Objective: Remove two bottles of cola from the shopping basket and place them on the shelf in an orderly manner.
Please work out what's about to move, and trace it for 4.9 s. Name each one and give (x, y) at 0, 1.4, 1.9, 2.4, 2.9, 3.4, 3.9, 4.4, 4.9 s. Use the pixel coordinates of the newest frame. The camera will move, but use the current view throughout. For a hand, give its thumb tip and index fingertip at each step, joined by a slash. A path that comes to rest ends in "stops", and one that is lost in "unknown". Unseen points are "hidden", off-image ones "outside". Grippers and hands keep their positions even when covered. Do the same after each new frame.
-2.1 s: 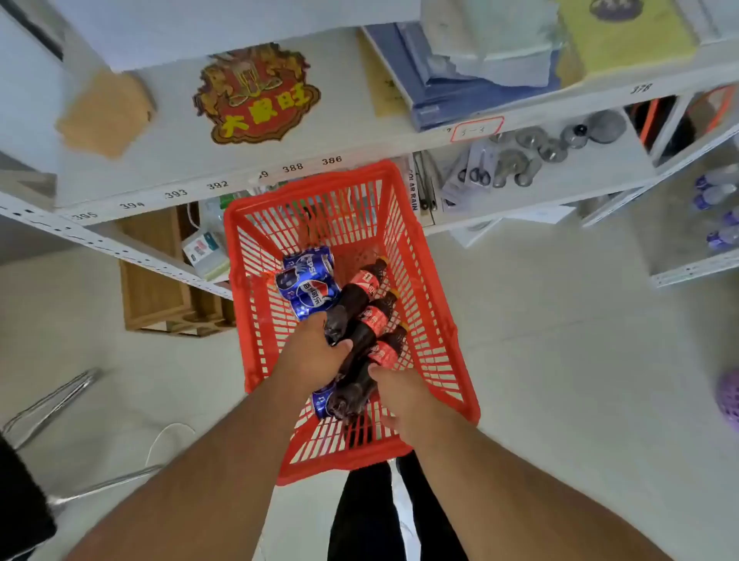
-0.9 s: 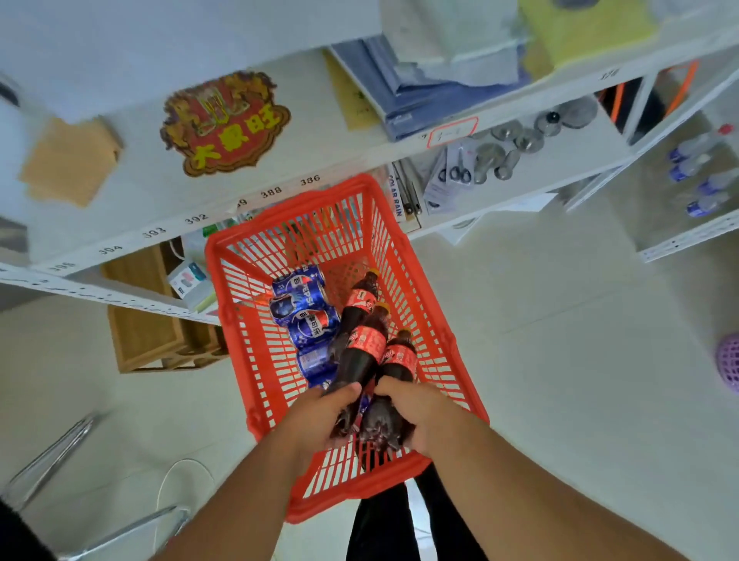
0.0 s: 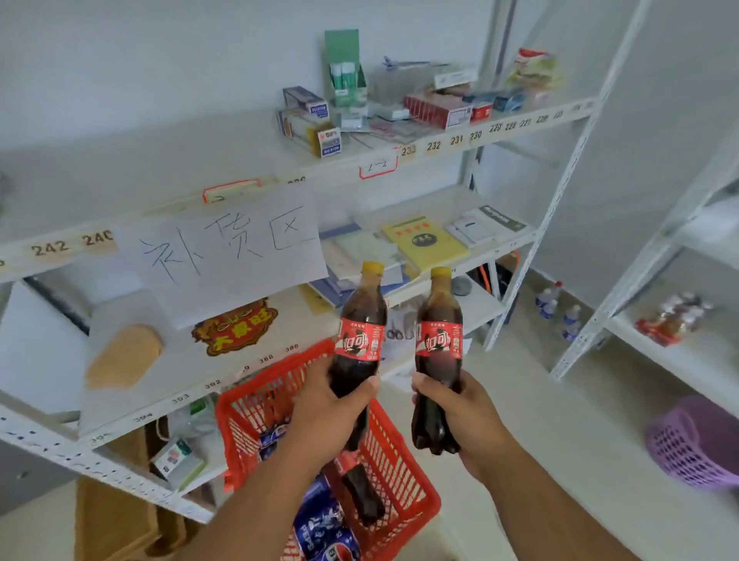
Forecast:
cola bottle with yellow cap: (358, 353) outside outside outside outside outside outside outside outside
cola bottle with yellow cap: (438, 359) outside outside outside outside outside outside outside outside
left hand: (377, 369)/(354, 352) outside outside outside outside outside outside outside outside
right hand: (412, 374)/(418, 376) outside outside outside outside outside outside outside outside

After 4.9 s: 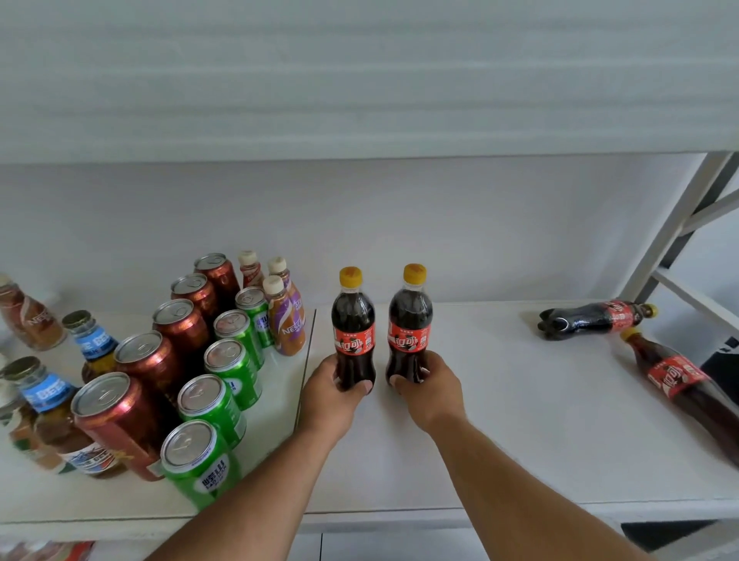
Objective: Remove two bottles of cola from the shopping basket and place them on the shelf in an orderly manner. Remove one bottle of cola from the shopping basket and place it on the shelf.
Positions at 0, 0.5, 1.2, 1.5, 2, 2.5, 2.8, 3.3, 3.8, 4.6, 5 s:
cola bottle with yellow cap: (353, 332) (352, 302) (353, 289) stops
cola bottle with yellow cap: (409, 329) (397, 300) (394, 287) stops
left hand: (369, 384)/(355, 360) (367, 348)/(353, 328) (370, 331)/(353, 313) (365, 344)/(347, 328) (363, 382)/(336, 341) (339, 530)/(279, 475) outside unknown
right hand: (397, 375)/(408, 355) (390, 342)/(398, 326) (387, 329)/(395, 317) (397, 336)/(421, 317) (382, 374)/(404, 340) (356, 500)/(349, 415) outside unknown

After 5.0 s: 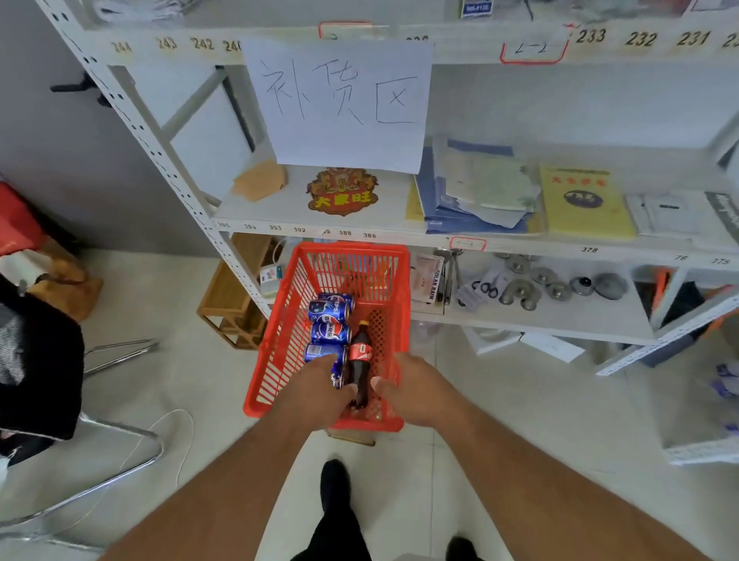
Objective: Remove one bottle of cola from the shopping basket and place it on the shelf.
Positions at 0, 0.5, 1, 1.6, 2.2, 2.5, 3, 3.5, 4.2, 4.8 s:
cola bottle with yellow cap: (360, 363) (360, 363) (356, 349) (360, 359) (342, 316) (353, 277) (460, 268) outside hidden hidden
left hand: (355, 384)/(337, 362) (338, 367)/(329, 362) (353, 376)/(353, 373) (364, 379)/(358, 376) (342, 341)/(342, 341) (345, 313)/(349, 307) (432, 314)/(442, 302) outside unknown
right hand: (373, 378)/(379, 368) (349, 342)/(360, 351) (360, 358)/(361, 363) (349, 360)/(360, 371) (326, 320)/(333, 322) (334, 283)/(342, 277) (434, 277)/(444, 267) outside unknown

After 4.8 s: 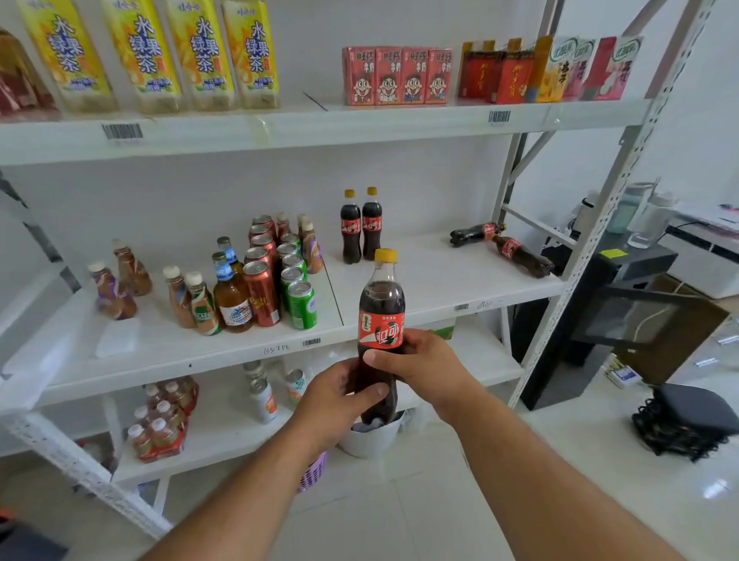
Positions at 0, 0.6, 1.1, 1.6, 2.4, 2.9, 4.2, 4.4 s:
cola bottle with yellow cap: (380, 335) (424, 269) (406, 256) (378, 250) (372, 248) (370, 242) (359, 235) (358, 234)
left hand: (383, 385)/(381, 365) (424, 309)/(416, 295) (407, 292)/(401, 278) (380, 284)/(378, 274) (372, 279)/(366, 267) (361, 257)/(360, 246) (353, 247)/(353, 241) (352, 246)/(351, 242)
right hand: (367, 357)/(368, 342) (418, 283)/(415, 275) (403, 269)/(400, 262) (375, 266)/(374, 256) (374, 261)/(374, 250) (379, 251)/(373, 247) (367, 242)/(361, 243) (366, 243)/(360, 243)

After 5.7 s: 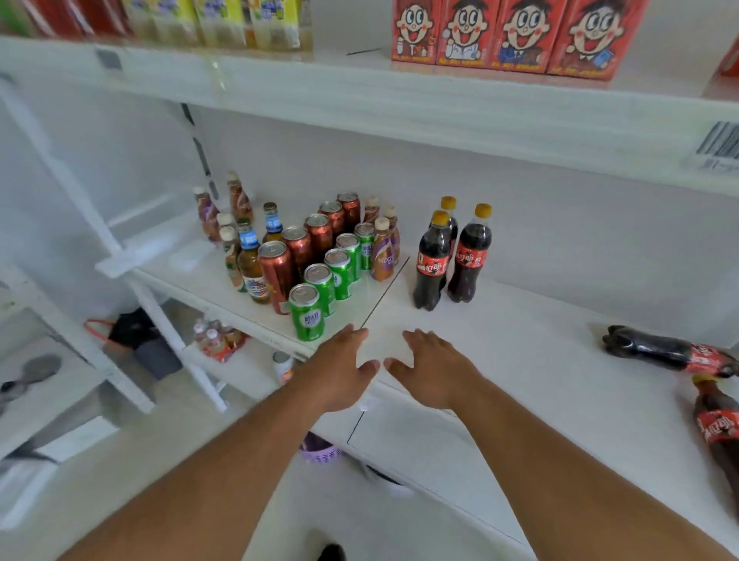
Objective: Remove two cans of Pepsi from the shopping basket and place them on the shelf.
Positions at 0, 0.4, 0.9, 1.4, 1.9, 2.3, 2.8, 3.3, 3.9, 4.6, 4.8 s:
left hand: (377, 357)/(364, 322) (244, 469)/(224, 433) outside unknown
right hand: (387, 354)/(406, 326) (240, 476)/(255, 433) outside unknown

